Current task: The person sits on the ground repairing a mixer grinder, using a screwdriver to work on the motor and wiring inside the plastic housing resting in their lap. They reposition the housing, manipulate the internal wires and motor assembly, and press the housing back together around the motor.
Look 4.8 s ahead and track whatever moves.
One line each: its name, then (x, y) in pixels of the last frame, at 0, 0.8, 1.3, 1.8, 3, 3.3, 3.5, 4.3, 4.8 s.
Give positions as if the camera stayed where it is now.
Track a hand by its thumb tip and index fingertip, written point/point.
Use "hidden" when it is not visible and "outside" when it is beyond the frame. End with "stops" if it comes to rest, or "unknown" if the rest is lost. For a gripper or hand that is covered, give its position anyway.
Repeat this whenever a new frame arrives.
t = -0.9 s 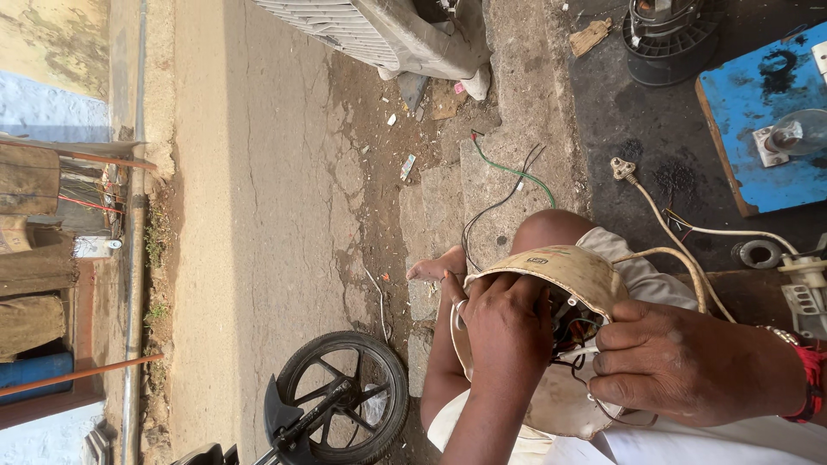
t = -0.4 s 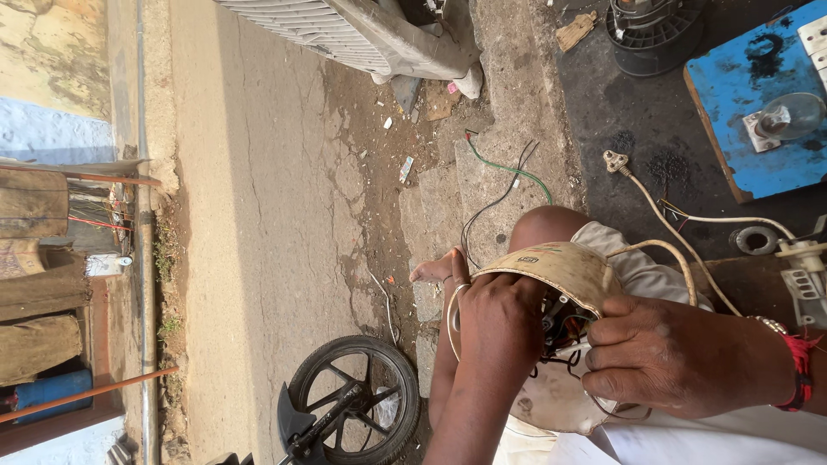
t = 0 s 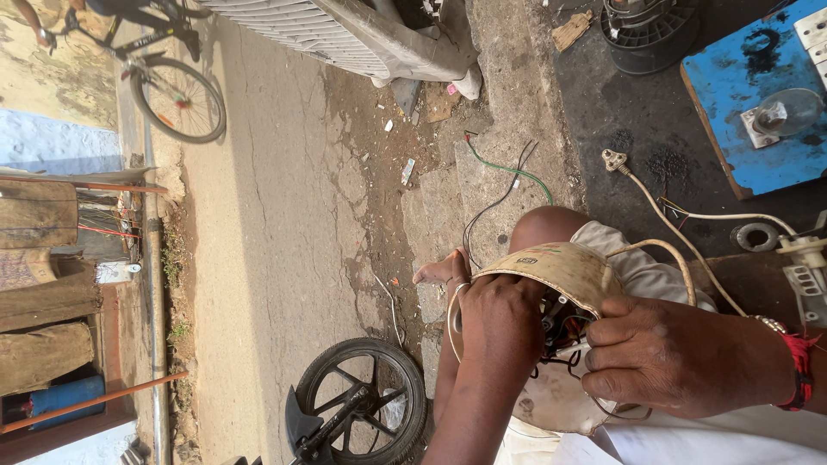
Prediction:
left hand: (526, 306)/(536, 297) (533, 304)/(538, 298) (525, 310)/(542, 297) (531, 312)/(544, 301) (550, 289)/(546, 289) (560, 288)/(549, 293) (571, 284)/(553, 291) (554, 291)/(563, 276) (534, 301)/(546, 287)
right hand: (613, 412)/(596, 388) (613, 403)/(597, 386) (612, 400)/(597, 387) (612, 404)/(597, 389) (613, 400)/(595, 385) (620, 393)/(600, 381) (640, 388)/(613, 372) (630, 376)/(608, 361) (615, 381)/(591, 369)

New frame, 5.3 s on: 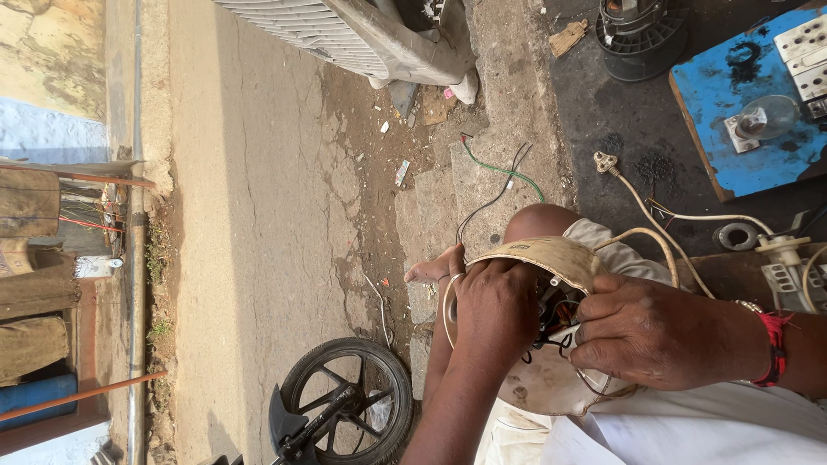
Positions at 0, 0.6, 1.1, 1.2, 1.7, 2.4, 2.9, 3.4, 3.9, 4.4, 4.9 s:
left hand: (525, 294)/(532, 285) (523, 284)/(531, 283) (529, 279)/(527, 273) (529, 278)/(528, 273) (529, 279)/(530, 276) (535, 270)/(534, 271) (523, 277)/(532, 271) (516, 281)/(533, 275) (521, 285)/(538, 276) (537, 278)/(544, 273) (545, 276)/(553, 268)
right hand: (597, 372)/(578, 362) (589, 372)/(573, 362) (582, 369)/(572, 360) (584, 369)/(572, 362) (585, 368)/(570, 359) (581, 363)/(569, 355) (578, 361)/(568, 353) (578, 366)/(568, 358) (581, 363)/(571, 355) (596, 339)/(573, 317) (611, 342)/(586, 317)

